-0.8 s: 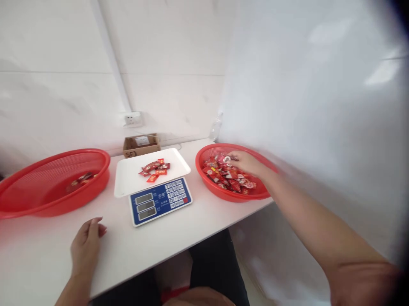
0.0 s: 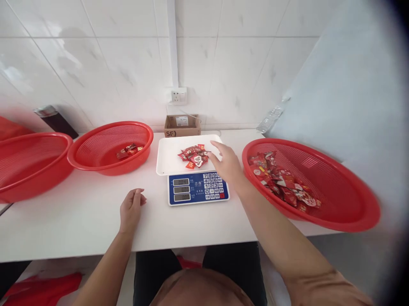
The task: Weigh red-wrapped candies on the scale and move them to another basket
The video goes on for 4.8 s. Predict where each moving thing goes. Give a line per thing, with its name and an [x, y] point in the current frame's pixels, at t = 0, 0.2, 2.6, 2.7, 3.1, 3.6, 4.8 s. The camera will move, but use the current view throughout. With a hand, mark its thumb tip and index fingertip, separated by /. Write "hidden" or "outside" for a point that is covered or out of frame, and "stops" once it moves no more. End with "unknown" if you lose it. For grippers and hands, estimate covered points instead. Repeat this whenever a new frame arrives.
pile of red-wrapped candies: [193, 155] [193, 155] [199, 155] [198, 155] [201, 158] [201, 158] [190, 153]
left hand: [139, 190]/[144, 191] [137, 190]/[142, 190] [201, 155]/[200, 147] [199, 154]/[197, 144] [209, 157]/[208, 147] [207, 157]/[208, 145] [148, 188]/[149, 183]
right hand: [210, 153]/[209, 143] [227, 187]/[222, 180] unknown

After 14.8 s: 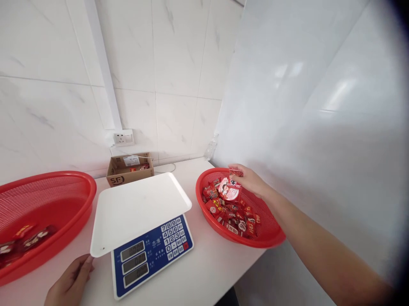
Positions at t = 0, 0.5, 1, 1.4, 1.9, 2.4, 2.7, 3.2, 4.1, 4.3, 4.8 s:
round red-and-white cartoon card: [228, 190] [146, 205] [146, 205] [145, 204] [142, 197] [138, 219] [148, 217] [146, 212] [150, 221] [152, 221] [154, 217]
red rectangular candy packet: [235, 177] [169, 187] [166, 199] hidden hidden hidden [173, 201] stops
right hand: [230, 176]/[226, 166] [167, 185]/[163, 173] [160, 194]/[156, 181] [149, 204]/[149, 190] [150, 200]/[148, 187] [147, 216]/[150, 198] [156, 212]/[153, 207] [160, 206]/[158, 206] [165, 210]/[163, 205] [165, 209]/[165, 208] [167, 207]/[168, 206]

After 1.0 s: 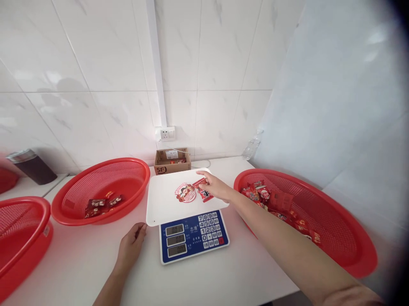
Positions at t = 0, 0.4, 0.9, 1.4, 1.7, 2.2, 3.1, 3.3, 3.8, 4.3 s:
round red-and-white cartoon card: [186, 193] [185, 193] [185, 185] [185, 203] [193, 203] [190, 198] [194, 206] [195, 207] [197, 204] [197, 202]
left hand: [146, 226]/[147, 228] [145, 226]/[146, 228] [124, 222]/[127, 224] [179, 202]/[180, 199] [187, 200]/[187, 199] [189, 197]/[184, 198] [188, 202]/[187, 197] [188, 203]/[187, 196] [190, 206]/[185, 197] [192, 205]/[189, 198]
right hand: [199, 186]/[195, 173] [188, 193]/[187, 181] [191, 190]/[189, 177] [190, 202]/[192, 187] [198, 200]/[194, 196] [201, 195]/[198, 196] [205, 200]/[203, 196] [206, 200]/[205, 198] [208, 198]/[208, 197] [205, 200]/[202, 195]

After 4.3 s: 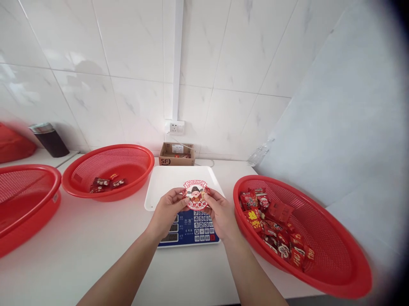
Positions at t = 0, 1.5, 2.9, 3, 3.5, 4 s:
round red-and-white cartoon card: [196, 195] [190, 199] [187, 206] [186, 205] [186, 203] [190, 199]
right hand: [204, 194]/[201, 189] [195, 196]/[191, 201] [209, 202]/[204, 214] [211, 201]/[204, 213] [211, 202]/[207, 210] [206, 199]/[204, 208]

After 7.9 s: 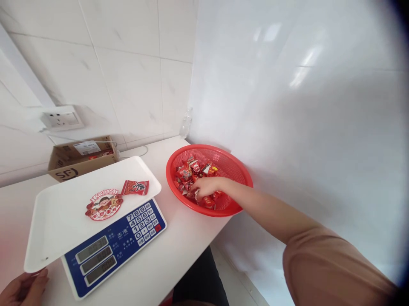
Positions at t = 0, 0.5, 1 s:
handful of red candy packets: [196, 190] [199, 175] [169, 166]
right hand: [200, 199]/[194, 197] [196, 178]/[192, 171] [159, 163]/[164, 163]

